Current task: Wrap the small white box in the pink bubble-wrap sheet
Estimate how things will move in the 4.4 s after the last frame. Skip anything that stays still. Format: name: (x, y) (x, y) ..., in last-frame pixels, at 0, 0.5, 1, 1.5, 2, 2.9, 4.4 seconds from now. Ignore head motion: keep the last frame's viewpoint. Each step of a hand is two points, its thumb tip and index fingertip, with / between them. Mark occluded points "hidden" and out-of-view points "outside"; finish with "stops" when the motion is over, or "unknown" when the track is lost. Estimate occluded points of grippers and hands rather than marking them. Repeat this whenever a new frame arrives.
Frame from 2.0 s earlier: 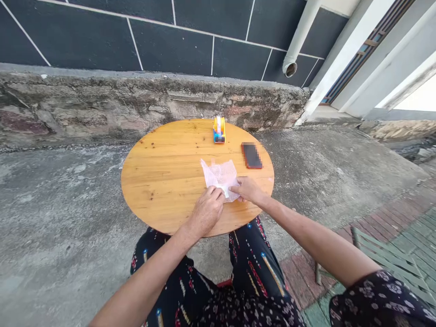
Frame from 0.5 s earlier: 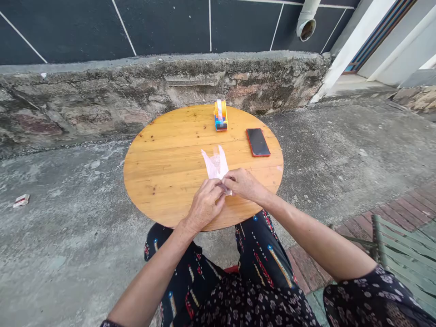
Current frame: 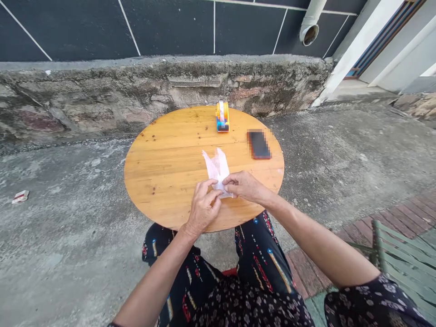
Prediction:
left hand: (216, 195)/(223, 194) (218, 193)/(224, 192) (214, 189)/(219, 186) (217, 177)/(224, 175) (217, 176)/(225, 174) (212, 181)/(218, 173) (222, 196)/(226, 186)
right hand: (229, 188)/(223, 189) (226, 191)/(223, 188) (226, 191)/(223, 190) (226, 190)/(222, 188) (227, 191)/(222, 187) (226, 191)/(221, 185) (227, 191)/(224, 179)

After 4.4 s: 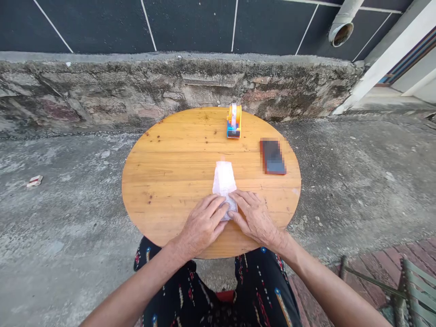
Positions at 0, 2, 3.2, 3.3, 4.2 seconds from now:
pink bubble-wrap sheet: (225, 189) (227, 200) (225, 194) (225, 193) (228, 202)
small white box: (228, 205) (227, 214) (227, 197) (226, 195) (229, 205)
left hand: (224, 218)/(231, 207) (224, 214)/(228, 212) (222, 195)/(225, 192) (222, 192)/(224, 195) (224, 216)/(231, 205)
right hand: (230, 212)/(228, 196) (227, 226)/(225, 203) (226, 198)/(228, 187) (228, 195)/(228, 183) (236, 194)/(230, 193)

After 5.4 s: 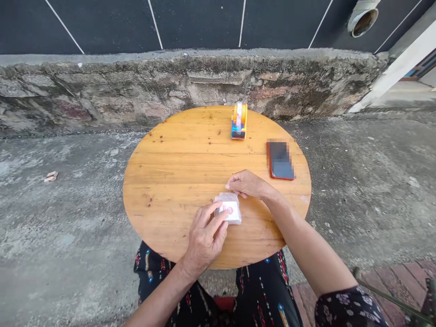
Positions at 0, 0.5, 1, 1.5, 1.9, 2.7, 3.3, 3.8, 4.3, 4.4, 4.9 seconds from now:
left hand: (223, 222)/(232, 211) (224, 222)/(232, 211) (224, 222)/(231, 211) (224, 223)/(232, 211) (225, 221)/(232, 211) (225, 220)/(232, 209) (225, 220)/(231, 209) (225, 221)/(229, 214) (225, 221)/(229, 214) (225, 221)/(229, 213) (221, 224)/(213, 197)
right hand: (227, 187)/(231, 192) (228, 189)/(229, 190) (230, 188)/(232, 192) (230, 190)/(231, 192) (229, 195)/(231, 198) (230, 201)/(229, 208) (236, 207)/(232, 211) (248, 204)/(241, 198) (238, 211)/(234, 194) (236, 223)/(234, 197) (236, 220)/(237, 196)

